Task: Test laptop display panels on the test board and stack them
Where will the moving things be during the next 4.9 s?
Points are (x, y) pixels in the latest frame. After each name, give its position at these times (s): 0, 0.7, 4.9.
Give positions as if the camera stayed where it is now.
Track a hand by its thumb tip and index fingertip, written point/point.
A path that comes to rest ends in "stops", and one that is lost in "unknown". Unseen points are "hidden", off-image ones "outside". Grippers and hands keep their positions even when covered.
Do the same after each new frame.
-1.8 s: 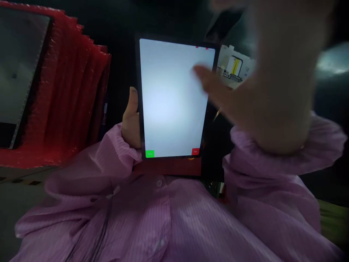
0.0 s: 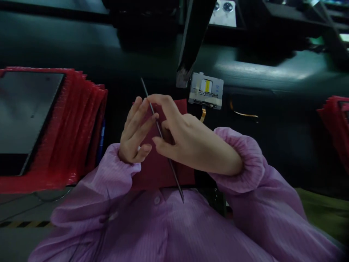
right hand: (156, 138)/(146, 103) (203, 91)/(194, 90) (187, 146)/(183, 133)

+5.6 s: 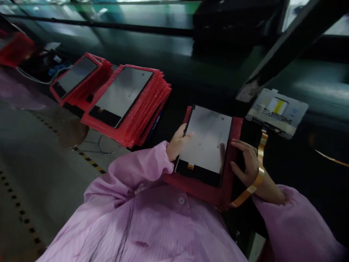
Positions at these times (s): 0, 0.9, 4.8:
display panel with silver back: (204, 144) (201, 152) hidden
left hand: (196, 132)/(194, 124) (198, 154)/(196, 140) unknown
right hand: (231, 159)/(232, 144) (228, 161)/(226, 144) (222, 166)/(221, 146)

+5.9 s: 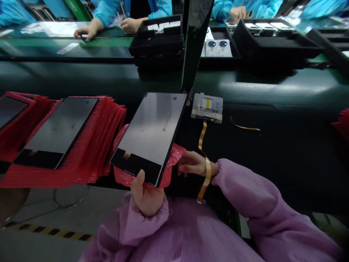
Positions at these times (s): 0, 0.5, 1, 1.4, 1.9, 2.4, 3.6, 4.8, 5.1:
display panel with silver back: (151, 137) (157, 152) (162, 143) stops
red bubble-wrap sleeve: (148, 159) (158, 158) (163, 147) stops
blue pen: (117, 149) (117, 149) (117, 149) (120, 144) (164, 162) (172, 181) (172, 166) (189, 137) (186, 146)
left hand: (140, 166)/(140, 152) (157, 179)/(154, 174) (123, 176)/(126, 177) (120, 155)/(120, 148) (148, 169)/(157, 166) (161, 180)/(166, 179) (154, 114)/(158, 119) (163, 136)/(167, 136) (166, 143)/(170, 141)
right hand: (179, 170)/(167, 156) (177, 139)/(177, 128) (183, 140)/(182, 131) (202, 166)/(208, 167) (165, 187)/(160, 154) (156, 182)/(142, 180) (159, 163)/(158, 161) (183, 132)/(184, 134) (172, 139)/(172, 141)

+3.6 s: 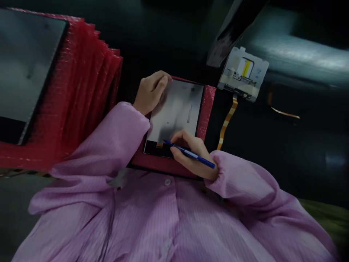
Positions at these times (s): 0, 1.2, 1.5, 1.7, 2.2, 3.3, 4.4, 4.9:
blue pen: (191, 154) (225, 119) (217, 131) (217, 147) (213, 114) (128, 116) hidden hidden
orange flex ribbon cable: (225, 130) (225, 130) (225, 130) (225, 130) (225, 130) (214, 147) (221, 148) (213, 121)
left hand: (170, 72)/(172, 82) (182, 111)/(186, 111) (184, 121)/(189, 119) (187, 134)/(193, 119) (184, 113)/(187, 106) (139, 148)/(140, 139) (156, 156)/(153, 142) (170, 154)/(168, 142)
right hand: (173, 148)/(171, 144) (215, 110)/(213, 113) (198, 120)/(192, 121) (199, 134)/(190, 118) (195, 132)/(196, 96) (200, 186)/(200, 186) (203, 186)/(205, 189) (184, 138)/(192, 135)

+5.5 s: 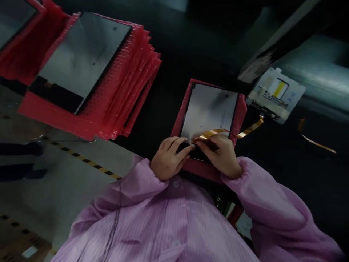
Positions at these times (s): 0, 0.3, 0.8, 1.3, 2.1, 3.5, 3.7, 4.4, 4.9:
display panel with silver back: (209, 122) (209, 122) (209, 122) (209, 122) (209, 122) (209, 122) (209, 122) (252, 132) (222, 137)
orange flex ribbon cable: (226, 133) (226, 133) (226, 134) (224, 132) (224, 134) (250, 150) stops
left hand: (187, 155)/(191, 147) (188, 155)/(190, 146) (187, 155)/(188, 143) (187, 155)/(188, 143) (185, 156)/(189, 150) (184, 151)/(182, 136) (184, 152)/(180, 133) (184, 151)/(187, 135) (181, 143)/(187, 125)
right hand: (196, 141)/(196, 142) (196, 142)/(194, 140) (196, 145)/(190, 144) (196, 145)/(192, 142) (197, 147)/(189, 148) (204, 153)/(203, 137) (187, 163)/(202, 139) (237, 164)/(233, 148) (205, 170)/(204, 152)

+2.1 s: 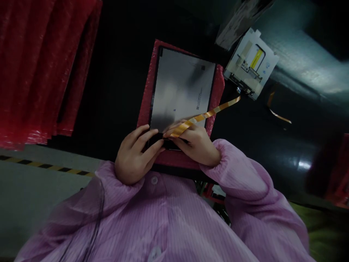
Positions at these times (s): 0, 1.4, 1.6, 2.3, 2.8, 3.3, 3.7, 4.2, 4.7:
display panel with silver back: (182, 100) (182, 100) (182, 100) (228, 110) (195, 120) (169, 127) (181, 136) (188, 135) (195, 136)
orange flex ribbon cable: (202, 117) (230, 134) stops
left hand: (160, 148)/(163, 141) (156, 144)/(150, 126) (155, 145)/(147, 123) (157, 144)/(158, 123) (148, 137)/(154, 110) (162, 146)/(187, 98) (161, 148)/(207, 99) (164, 144)/(206, 101) unknown
right hand: (172, 137)/(163, 139) (181, 142)/(178, 123) (162, 156)/(178, 125) (216, 152)/(212, 133) (181, 165)/(181, 141) (200, 188)/(195, 182) (256, 67)/(251, 52) (245, 61)/(234, 57) unknown

